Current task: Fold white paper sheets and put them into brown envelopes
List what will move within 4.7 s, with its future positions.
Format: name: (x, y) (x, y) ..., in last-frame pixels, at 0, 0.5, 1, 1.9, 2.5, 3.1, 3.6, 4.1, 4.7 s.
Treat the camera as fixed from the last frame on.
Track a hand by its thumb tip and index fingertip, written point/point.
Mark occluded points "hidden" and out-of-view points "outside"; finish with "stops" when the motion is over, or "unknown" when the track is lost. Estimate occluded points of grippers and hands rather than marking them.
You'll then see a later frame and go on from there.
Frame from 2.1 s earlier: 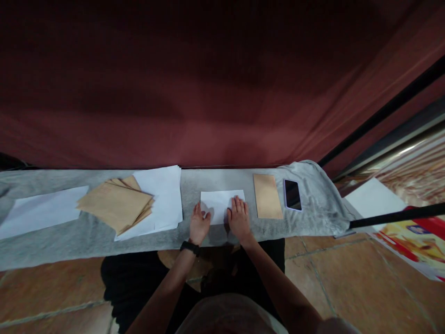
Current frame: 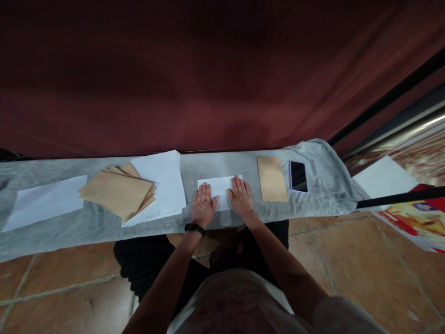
left hand: (216, 199)/(208, 186) (227, 197)/(223, 185) (218, 195)/(219, 184) (210, 196)/(205, 183) (222, 214)/(222, 200) (222, 223)/(221, 206) (215, 223)/(208, 205) (221, 219)/(222, 202) (212, 216)/(207, 201)
right hand: (229, 192)/(233, 180) (232, 192)/(236, 180) (222, 192)/(220, 182) (236, 192)/(240, 180) (224, 208)/(223, 196) (232, 210)/(235, 196) (238, 211)/(242, 197) (226, 216)/(225, 202) (238, 213)/(241, 199)

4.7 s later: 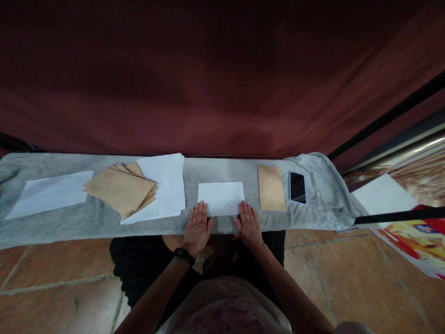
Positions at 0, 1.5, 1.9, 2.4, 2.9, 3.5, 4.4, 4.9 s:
left hand: (210, 220)/(207, 204) (222, 206)/(223, 192) (223, 205)/(223, 192) (217, 197)/(215, 186) (216, 199)/(213, 186) (209, 207)/(204, 194) (218, 223)/(215, 208) (217, 221)/(218, 208)
right hand: (236, 219)/(240, 206) (224, 199)/(224, 189) (227, 197)/(228, 186) (229, 195)/(231, 185) (225, 197)/(227, 187) (239, 201)/(241, 190) (229, 223)/(229, 208) (230, 218)/(227, 206)

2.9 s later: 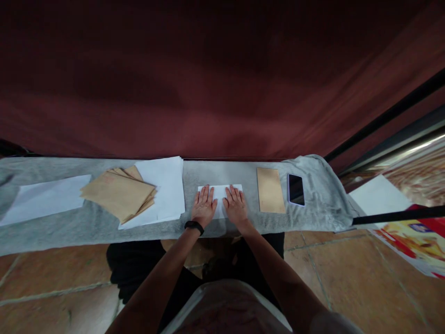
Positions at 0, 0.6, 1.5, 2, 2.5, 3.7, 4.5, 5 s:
left hand: (215, 201)/(213, 189) (209, 210)/(204, 197) (218, 227)/(215, 211) (217, 224)/(218, 211) (218, 207)/(220, 195) (211, 212)/(204, 199) (231, 230)/(233, 214) (225, 231)/(226, 216)
right hand: (225, 200)/(227, 189) (238, 204)/(241, 192) (229, 226)/(229, 211) (230, 220)/(226, 209) (223, 207)/(222, 197) (236, 204)/(240, 192) (240, 206)/(244, 194) (234, 216)/(235, 203)

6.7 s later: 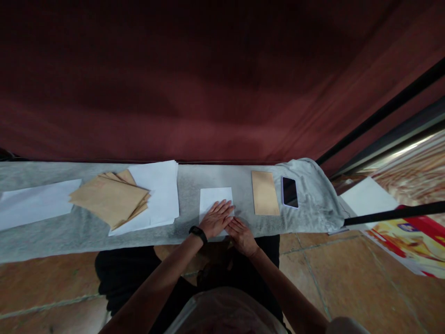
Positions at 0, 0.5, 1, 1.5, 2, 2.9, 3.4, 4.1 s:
left hand: (231, 218)/(235, 209) (217, 206)/(217, 194) (205, 241)/(210, 225) (201, 228)/(205, 226) (199, 228)/(206, 226) (198, 234)/(207, 229) (197, 235)/(207, 228) (202, 224)/(205, 223)
right hand: (229, 236)/(221, 227) (229, 236)/(221, 224) (227, 234)/(220, 224) (234, 227)/(226, 223) (235, 226)/(226, 223) (214, 202)/(215, 190) (208, 220)/(206, 208) (233, 225)/(227, 222)

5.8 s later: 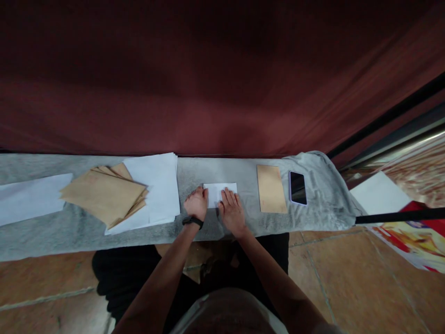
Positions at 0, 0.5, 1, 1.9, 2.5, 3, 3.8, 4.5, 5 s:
left hand: (205, 190)/(202, 194) (224, 206)/(221, 192) (219, 204)/(214, 191) (221, 201)/(218, 187) (236, 206)/(238, 194) (236, 198)/(237, 187) (212, 205)/(211, 192) (219, 219)/(216, 202) (216, 217)/(214, 202)
right hand: (220, 204)/(221, 192) (221, 207)/(221, 191) (233, 202)/(234, 190) (227, 200)/(227, 188) (231, 218)/(230, 206) (230, 215)/(230, 204) (231, 213)/(231, 201) (228, 213)/(231, 198) (219, 208)/(217, 197)

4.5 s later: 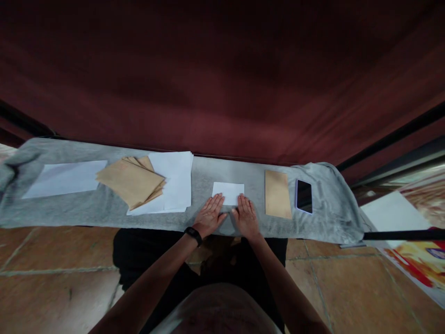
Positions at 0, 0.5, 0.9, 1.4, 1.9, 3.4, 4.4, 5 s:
left hand: (226, 215)/(225, 199) (223, 213)/(222, 199) (228, 207)/(228, 195) (224, 195)/(221, 184) (221, 193)/(220, 185) (231, 208)/(228, 195) (230, 207)/(230, 193) (225, 205)/(227, 192)
right hand: (234, 211)/(239, 197) (227, 205)/(226, 194) (236, 199)/(238, 187) (237, 197)/(240, 186) (237, 197)/(240, 187) (232, 207)/(231, 195) (238, 205)/(240, 194) (229, 202)/(231, 191)

